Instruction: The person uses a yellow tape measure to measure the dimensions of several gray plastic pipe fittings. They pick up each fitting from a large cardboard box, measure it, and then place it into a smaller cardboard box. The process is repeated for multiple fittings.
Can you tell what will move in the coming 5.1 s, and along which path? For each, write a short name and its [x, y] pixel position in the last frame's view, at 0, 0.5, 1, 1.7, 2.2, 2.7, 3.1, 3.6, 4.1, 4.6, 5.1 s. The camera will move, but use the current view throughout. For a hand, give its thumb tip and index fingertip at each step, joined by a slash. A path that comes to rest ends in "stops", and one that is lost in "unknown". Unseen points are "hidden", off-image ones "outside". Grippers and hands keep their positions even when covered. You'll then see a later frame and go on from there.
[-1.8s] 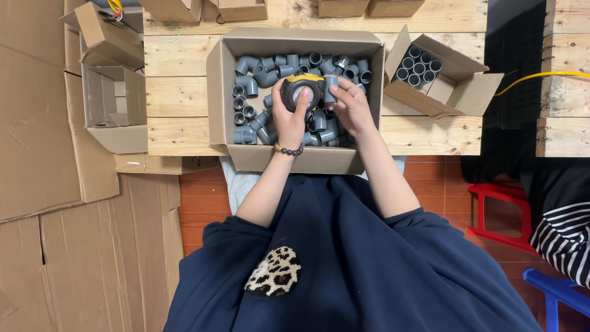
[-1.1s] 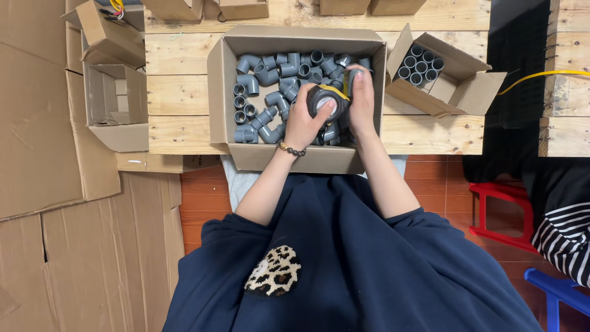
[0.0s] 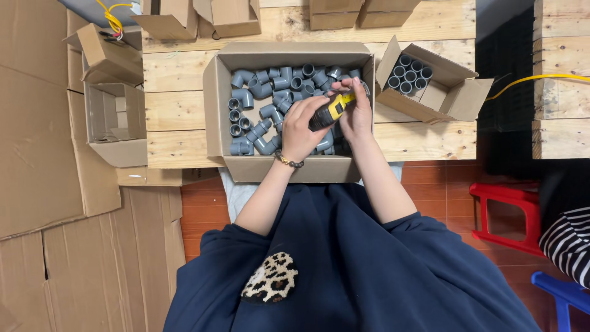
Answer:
yellow and black tape measure: [330, 111] [326, 107] [325, 107] [309, 105] [296, 101] [299, 101] [321, 109] [318, 108] [318, 109] [323, 110] [329, 113]
gray straight pipe fitting: [359, 91] [357, 92] [354, 91] [342, 92] [334, 92] [327, 96] [347, 87] [346, 88] [346, 91] [349, 97] [358, 93]
left hand: [336, 120]/[330, 99] [333, 117]/[321, 93] [333, 116]/[320, 91] [312, 103]/[296, 90] [298, 101]/[281, 89] [300, 99]/[282, 87] [324, 109]/[310, 94] [323, 111]/[308, 94] [323, 112]/[309, 95] [326, 114]/[313, 97] [333, 120]/[321, 98]
right hand: [357, 79]/[343, 79] [361, 77]/[347, 69] [366, 77]/[354, 68] [338, 83]/[333, 89] [334, 87]/[329, 76] [330, 89]/[319, 83] [354, 80]/[342, 73] [356, 80]/[337, 73] [356, 84]/[335, 80] [360, 79]/[343, 88] [356, 81]/[353, 86]

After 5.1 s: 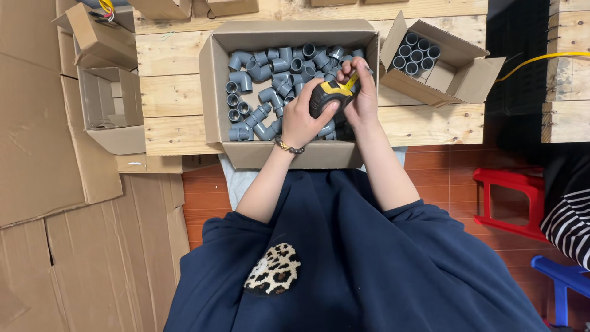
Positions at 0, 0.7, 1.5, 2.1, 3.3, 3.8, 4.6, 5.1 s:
yellow and black tape measure: [330, 97] [330, 104] [293, 87] stops
gray straight pipe fitting: [360, 76] [371, 77] [435, 47] [435, 83] [424, 76] [422, 78] [421, 76] [420, 73]
left hand: [334, 105]/[322, 81] [335, 105]/[322, 84] [290, 88]/[277, 75] [288, 84]/[276, 74] [293, 85]/[281, 75] stops
right hand: [359, 62]/[355, 67] [378, 60]/[363, 70] [425, 47]/[433, 37] [429, 88]/[440, 76] [412, 82]/[433, 72] [421, 78]/[435, 69] [423, 73]/[421, 75] [413, 65]/[423, 76]

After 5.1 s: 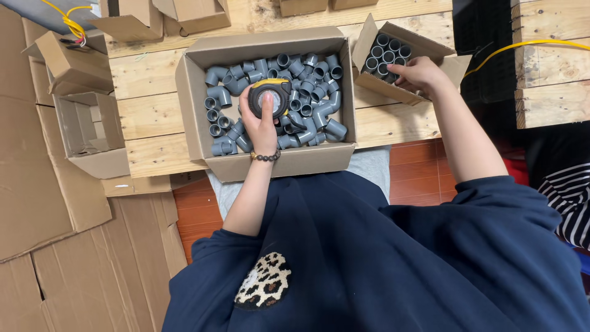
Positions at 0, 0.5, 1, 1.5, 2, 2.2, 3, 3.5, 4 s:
yellow and black tape measure: [269, 98] [254, 99] [206, 145] [188, 145] [181, 139] [187, 137] [268, 76] [279, 82] [293, 94]
gray straight pipe fitting: [211, 103] [211, 103] [211, 103] [211, 103] [212, 106] [214, 98] [311, 78] [307, 81] [318, 72]
left hand: [267, 97]/[256, 87] [245, 98]/[246, 92] [194, 151]/[195, 129] [169, 148]/[184, 126] [162, 141]/[180, 118] [166, 139]/[185, 117] [262, 73]/[256, 64] [276, 78]/[268, 60] [293, 88]/[286, 69]
right hand: [385, 65]/[396, 75] [349, 63]/[352, 53] [269, 91]/[263, 83] [225, 108]/[209, 88] [222, 109]/[213, 107] [218, 99]/[219, 95] [315, 70]/[307, 75] [314, 71]/[301, 68] [330, 61]/[312, 61]

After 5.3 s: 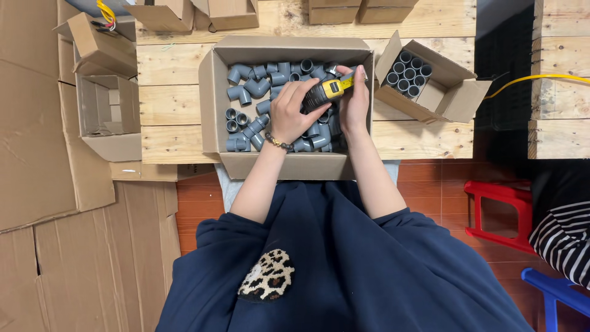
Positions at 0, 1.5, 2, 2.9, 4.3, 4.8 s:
yellow and black tape measure: [322, 94] [313, 87] [307, 83] [294, 80] [305, 87] [315, 95]
gray straight pipe fitting: [357, 78] [345, 69] [345, 62] [327, 84] [333, 89] [342, 91]
left hand: [329, 102]/[318, 79] [319, 93]/[303, 74] [309, 89]/[291, 75] [291, 82]/[277, 74] [299, 85]/[288, 77] [313, 91]/[308, 72]
right hand: [360, 68]/[338, 66] [368, 70]/[340, 59] [345, 75]/[340, 62] [337, 79]/[322, 78] [340, 75]/[326, 69] [353, 78]/[339, 74]

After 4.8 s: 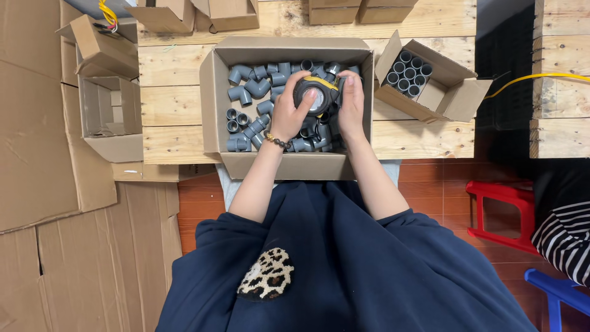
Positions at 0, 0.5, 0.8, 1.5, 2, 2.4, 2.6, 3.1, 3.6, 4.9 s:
yellow and black tape measure: [315, 95] [322, 102] [315, 88] [316, 88] [316, 89] [306, 83] [307, 86] [295, 82] [278, 79] [320, 101]
gray straight pipe fitting: [342, 90] [352, 86] [349, 78] [347, 74] [346, 75] [341, 68] [343, 72] [326, 80] [336, 96] [348, 89]
left hand: [313, 91]/[308, 71] [325, 100]/[320, 79] [318, 94]/[305, 69] [325, 96]/[311, 76] [324, 96]/[312, 76] [308, 88]/[289, 75] [309, 87]/[293, 76] [289, 78]/[275, 71] [268, 72]/[269, 74] [322, 97]/[317, 80]
right hand: [353, 77]/[339, 74] [371, 73]/[353, 70] [364, 73]/[342, 61] [349, 72]/[349, 59] [335, 76]/[346, 60] [340, 75]/[340, 59] [341, 74]/[344, 60] [321, 85]/[331, 63] [352, 73]/[332, 81] [370, 75]/[347, 78]

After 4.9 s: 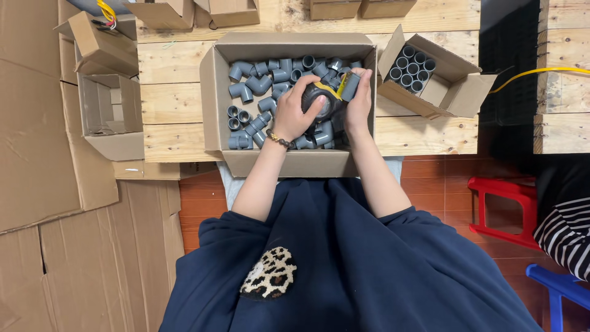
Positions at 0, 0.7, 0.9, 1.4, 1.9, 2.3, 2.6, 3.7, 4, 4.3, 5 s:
yellow and black tape measure: [322, 100] [319, 94] [323, 96] [329, 99] [330, 100] [325, 97] [325, 97] [320, 94] [319, 93] [304, 85] [307, 87]
gray straight pipe fitting: [350, 87] [354, 75] [357, 76] [363, 79] [364, 81] [355, 78] [355, 79] [354, 74] [354, 74] [335, 88] [333, 90]
left hand: [324, 95]/[319, 77] [326, 99]/[313, 78] [329, 101]/[318, 81] [336, 105]/[326, 85] [338, 106]/[329, 86] [332, 102]/[322, 82] [333, 102]/[322, 83] [321, 96]/[311, 75] [319, 94]/[310, 74] [302, 86]/[289, 67] [305, 85]/[294, 66]
right hand: [373, 72]/[349, 75] [354, 70]/[343, 66] [357, 69]/[349, 74] [362, 67]/[356, 70] [370, 67]/[360, 71] [373, 68]/[349, 60] [380, 67]/[347, 52] [358, 70]/[346, 65] [354, 69]/[345, 65] [344, 72]/[328, 73] [340, 74]/[324, 74]

